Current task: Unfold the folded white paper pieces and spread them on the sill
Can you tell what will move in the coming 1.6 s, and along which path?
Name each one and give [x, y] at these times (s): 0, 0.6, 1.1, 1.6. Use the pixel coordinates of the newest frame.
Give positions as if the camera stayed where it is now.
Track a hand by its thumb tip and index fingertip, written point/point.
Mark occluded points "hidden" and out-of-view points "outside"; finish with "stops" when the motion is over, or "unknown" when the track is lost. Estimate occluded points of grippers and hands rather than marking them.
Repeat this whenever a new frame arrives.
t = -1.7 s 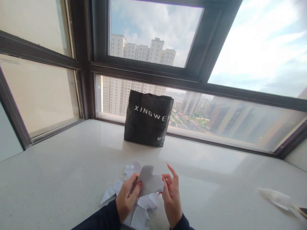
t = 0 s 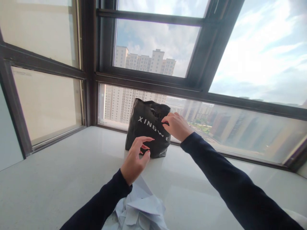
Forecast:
black tote bag with white lettering: [149, 129] [154, 131] stops
left hand: [148, 152]/[153, 141] [140, 134]/[148, 132] [143, 134]/[149, 133] [146, 137]/[151, 136]
right hand: [164, 124]/[162, 124] [162, 128]/[161, 128] [155, 125]/[155, 122] [156, 124]/[157, 124]

